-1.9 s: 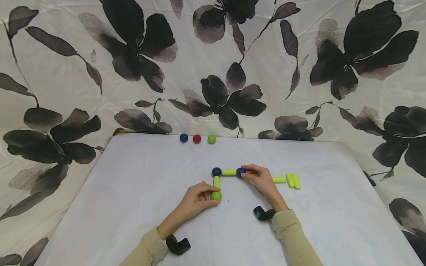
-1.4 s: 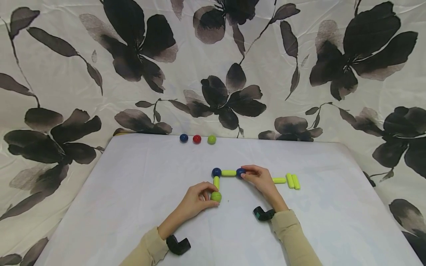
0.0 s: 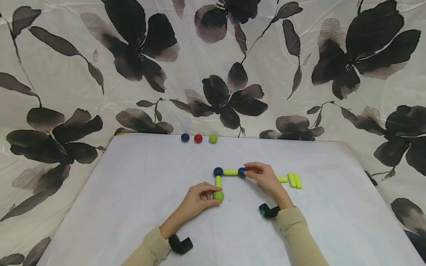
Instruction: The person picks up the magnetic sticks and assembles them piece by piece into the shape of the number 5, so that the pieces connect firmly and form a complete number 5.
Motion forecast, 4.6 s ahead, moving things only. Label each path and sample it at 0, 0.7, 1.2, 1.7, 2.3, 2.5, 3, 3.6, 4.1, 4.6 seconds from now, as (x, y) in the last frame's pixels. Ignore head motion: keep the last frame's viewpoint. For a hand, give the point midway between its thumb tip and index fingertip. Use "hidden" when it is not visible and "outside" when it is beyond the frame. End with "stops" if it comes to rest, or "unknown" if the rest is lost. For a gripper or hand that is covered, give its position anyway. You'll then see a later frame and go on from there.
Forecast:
lime green magnetic stick: (282, 180) (282, 180) (280, 180) (278, 179) (268, 175) (259, 175) (241, 183) (233, 196) stops
right hand: (239, 168) (269, 167) (274, 180) (273, 177) (261, 175) (253, 176) (235, 183) (228, 195) stops

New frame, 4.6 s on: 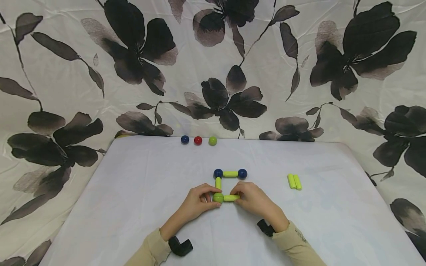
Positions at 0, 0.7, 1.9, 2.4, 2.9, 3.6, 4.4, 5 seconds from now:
right hand: (227, 197) (226, 197) (222, 167) (214, 137) (205, 136) (207, 145) (208, 149) (212, 145)

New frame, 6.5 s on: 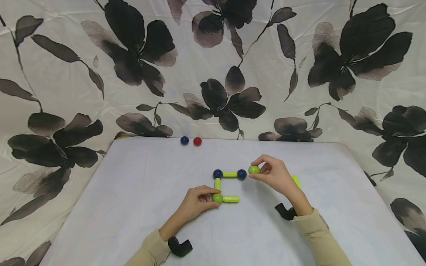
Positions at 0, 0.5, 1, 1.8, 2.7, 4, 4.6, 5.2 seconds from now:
magnetic ball-and-stick assembly: (218, 183) (217, 183) (217, 183) (217, 183) (218, 182) (216, 167) stops
lime green magnetic stick: (231, 199) (231, 199) (231, 199) (231, 199) (231, 197) (228, 181) stops
lime green magnetic ball: (254, 171) (248, 194) (247, 198) (244, 199) (245, 197) (240, 179) stops
left hand: (214, 197) (213, 197) (213, 197) (214, 197) (215, 196) (212, 180) stops
right hand: (244, 171) (239, 194) (238, 199) (236, 200) (235, 199) (230, 181) stops

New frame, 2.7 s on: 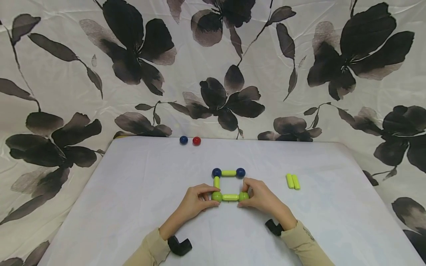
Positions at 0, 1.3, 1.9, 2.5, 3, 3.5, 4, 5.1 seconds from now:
magnetic ball-and-stick assembly: (217, 182) (215, 167) stops
lime green magnetic stick: (230, 197) (228, 180) stops
lime green magnetic ball: (244, 197) (239, 179) stops
left hand: (214, 196) (211, 179) stops
right hand: (234, 198) (229, 180) (230, 182) (229, 183) (244, 172) (280, 168) (293, 180) (291, 175)

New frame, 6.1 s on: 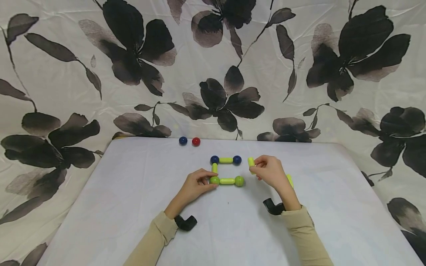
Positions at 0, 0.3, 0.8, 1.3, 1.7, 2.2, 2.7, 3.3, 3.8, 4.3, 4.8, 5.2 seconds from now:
lime green magnetic stick: (252, 166) (246, 176) (240, 191) stops
left hand: (211, 179) (211, 179) (211, 179) (211, 179) (211, 179) (211, 179) (211, 180) (211, 179) (211, 180) (211, 180) (202, 168) (192, 146)
right hand: (246, 166) (239, 176) (235, 190) (234, 192) (236, 185) (235, 172) (231, 179) stops

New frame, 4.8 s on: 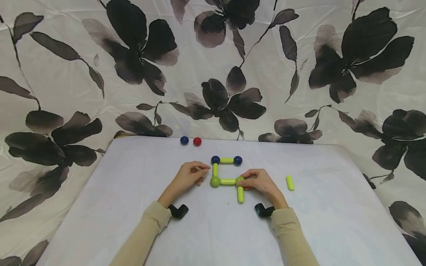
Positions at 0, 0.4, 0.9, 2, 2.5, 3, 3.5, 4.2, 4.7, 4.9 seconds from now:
red magnetic ball: (197, 141) (197, 141) (198, 143) (190, 173) (200, 199) (223, 209) (240, 209) stops
left hand: (203, 168) (194, 146) (194, 143) (189, 173) (201, 199) (220, 210) (235, 209) (236, 207) stops

